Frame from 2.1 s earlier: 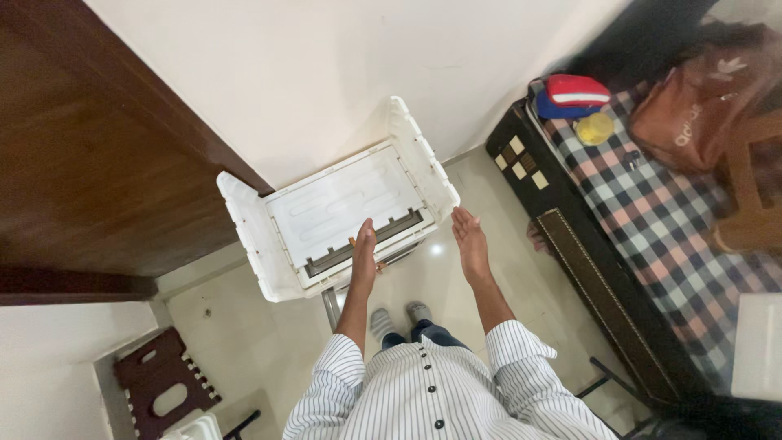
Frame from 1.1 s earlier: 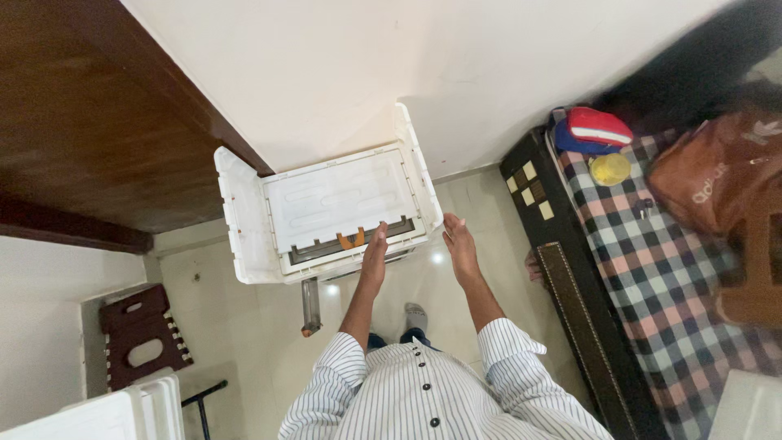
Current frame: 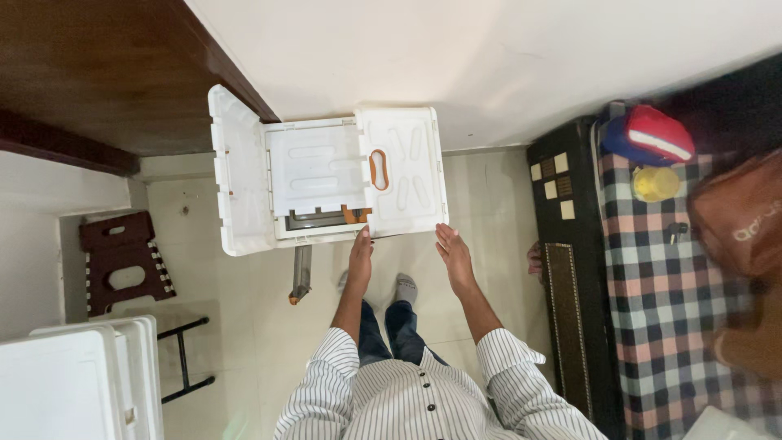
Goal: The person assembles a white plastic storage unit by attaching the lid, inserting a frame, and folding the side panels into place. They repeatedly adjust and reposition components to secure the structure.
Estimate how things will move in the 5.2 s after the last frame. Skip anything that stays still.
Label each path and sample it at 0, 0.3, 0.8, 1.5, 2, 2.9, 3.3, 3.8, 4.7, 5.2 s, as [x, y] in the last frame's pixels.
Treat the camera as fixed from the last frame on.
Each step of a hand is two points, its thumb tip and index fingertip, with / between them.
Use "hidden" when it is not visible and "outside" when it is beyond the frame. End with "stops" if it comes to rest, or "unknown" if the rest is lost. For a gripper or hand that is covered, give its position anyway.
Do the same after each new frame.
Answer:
white folding storage box with orange handles: [337, 178] [340, 176] [343, 181] [334, 184] [337, 186] [357, 177] [366, 177] [372, 175] [366, 158] [366, 158]
left hand: [365, 232]/[368, 224] [368, 238]/[368, 230] [334, 255]/[334, 243] [248, 266]/[251, 248] [216, 263]/[232, 243] [254, 259]/[269, 243] [274, 253]/[287, 240] [293, 239]/[304, 229] [252, 277]/[262, 255] [210, 324]/[215, 296]
right hand: [456, 230]/[442, 225] [456, 226]/[440, 221] [442, 221]/[424, 216] [371, 214]/[356, 208] [331, 234]/[321, 225] [336, 233]/[329, 229] [354, 230]/[349, 228] [369, 224]/[359, 226] [366, 219]/[352, 216] [351, 221]/[333, 218]

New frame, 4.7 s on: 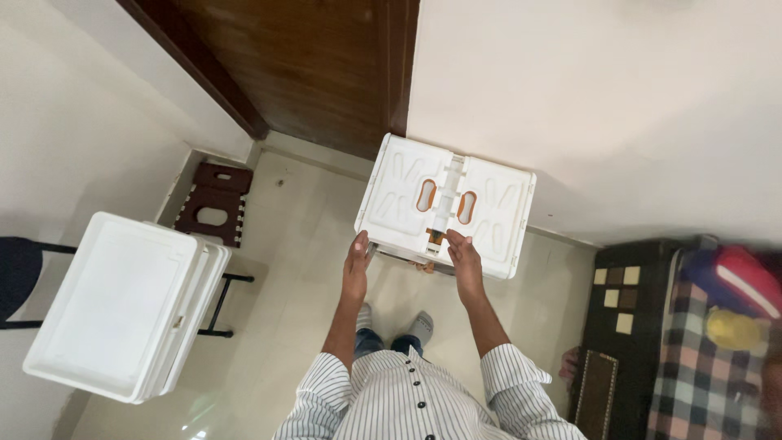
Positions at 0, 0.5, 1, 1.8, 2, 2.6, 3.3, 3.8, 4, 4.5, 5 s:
white rectangular plastic frame: [112, 306] [112, 306] [112, 306] [112, 306] [112, 306] [112, 306] [112, 306] [108, 293] [112, 289] [115, 289] [101, 299]
left hand: [356, 245]/[363, 232] [320, 266]/[323, 247] [249, 285]/[258, 258] [124, 363]/[138, 333] [112, 383]/[125, 357] [92, 399]/[110, 378] [95, 376]/[106, 369] [126, 364]/[106, 373] [126, 364]/[108, 375] [130, 364]/[113, 375] [107, 379]/[91, 386]
right hand: [470, 237]/[452, 232] [466, 232]/[442, 225] [407, 231]/[387, 221] [269, 246]/[258, 240] [240, 253]/[230, 249] [194, 264]/[189, 265] [179, 251]/[183, 252] [186, 241]/[199, 238] [188, 244]/[201, 239] [194, 250]/[203, 243] [189, 253]/[193, 246]

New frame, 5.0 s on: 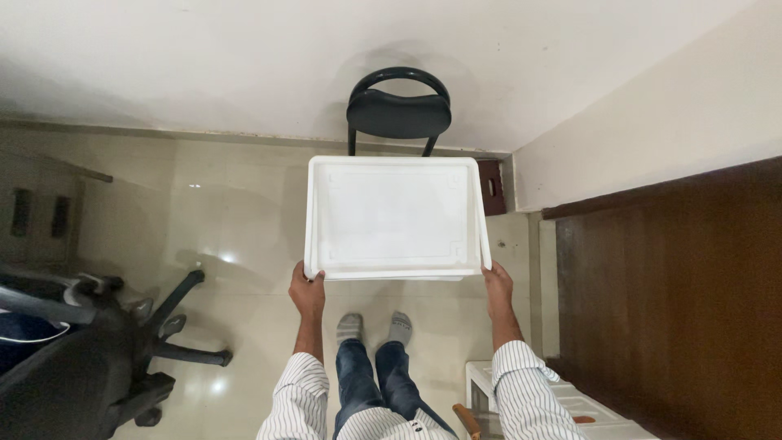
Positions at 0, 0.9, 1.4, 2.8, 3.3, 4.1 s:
white rectangular plastic frame: [396, 216] [439, 239] [486, 243] outside outside outside
left hand: [321, 271]/[307, 260] [336, 301]/[321, 287] [365, 297]/[349, 279] [532, 391]/[540, 378] outside outside
right hand: [483, 266]/[484, 257] [554, 297]/[556, 286] [593, 328]/[601, 316] outside outside outside

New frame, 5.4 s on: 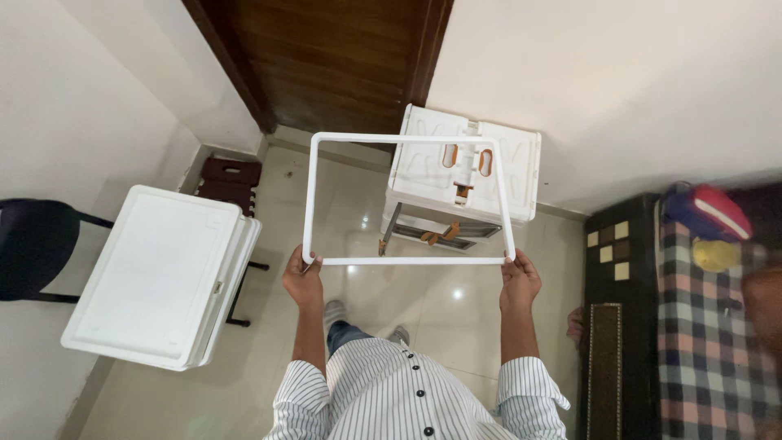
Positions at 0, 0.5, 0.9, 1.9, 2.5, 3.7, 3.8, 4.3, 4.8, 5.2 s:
white rectangular plastic frame: [408, 198] [329, 200] [245, 218] [167, 295] [183, 259] stops
left hand: [320, 259]/[309, 246] [261, 287]/[243, 277] [200, 325]/[176, 326] [164, 396]/[147, 403] [151, 387]/[152, 386] [227, 263]/[240, 250] [249, 260]/[263, 246] [341, 247]/[350, 239] [392, 219]/[401, 215] [398, 196]/[402, 194]
right hand: [508, 261]/[515, 250] [444, 226]/[446, 214] [366, 208]/[366, 198] [268, 250]/[264, 240] [261, 237]/[262, 231] [428, 225]/[411, 220] [446, 237]/[433, 230] [537, 291]/[524, 276] [559, 286]/[542, 274] [551, 256]/[534, 248]

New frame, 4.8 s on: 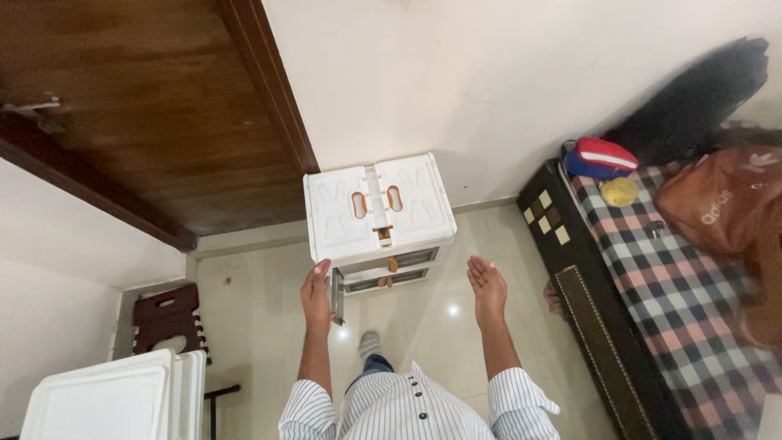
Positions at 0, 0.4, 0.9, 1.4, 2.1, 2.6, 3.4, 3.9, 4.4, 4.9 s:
white folding storage box with orange handles: [378, 208] [378, 208] [378, 208] [383, 202] [382, 195] [387, 198] [366, 208] [334, 226] [267, 271] [210, 331]
left hand: [317, 271]/[326, 263] [318, 246]/[324, 241] [328, 248]/[325, 244] [327, 250]/[318, 247] [328, 235]/[320, 236] [330, 237]/[321, 235] [306, 279]/[293, 281] [282, 313]/[275, 311] [232, 381]/[215, 378] outside
right hand: [493, 265]/[476, 260] [478, 239]/[462, 238] [472, 222]/[462, 224] [462, 218]/[457, 222] [461, 212]/[458, 210] [469, 206]/[467, 204] [465, 202]/[458, 196] [436, 203]/[427, 194] [373, 224]/[366, 211] [312, 257]/[304, 244]

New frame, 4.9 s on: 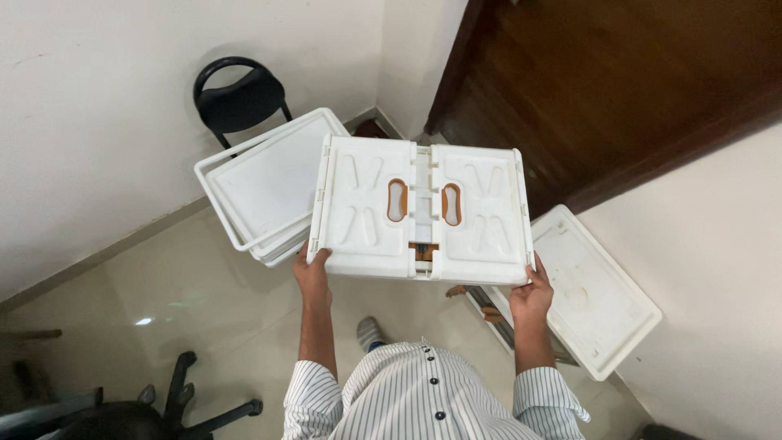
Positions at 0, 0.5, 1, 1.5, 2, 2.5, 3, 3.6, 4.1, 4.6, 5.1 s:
white folding storage box with orange handles: [423, 210] [363, 192] [365, 174] [376, 168] [350, 154] [314, 121] [308, 108] [287, 128] stops
left hand: [327, 251]/[316, 236] [290, 258]/[281, 248] [299, 259]/[286, 250] [311, 262]/[295, 253] [301, 246]/[286, 238] [283, 227]/[268, 221] [280, 220]/[270, 215] [287, 218]/[277, 212] [279, 175]/[283, 169] [293, 158]/[302, 150] [352, 162]/[359, 153]
right hand: [528, 268]/[532, 251] [479, 239]/[482, 223] [471, 212]/[472, 198] [471, 211]/[467, 197] [448, 205]/[445, 191] [419, 178]/[417, 167] [409, 168]/[404, 161] [407, 167]/[403, 171] [404, 154]/[390, 158] [428, 174]/[413, 171] [471, 200]/[459, 194]

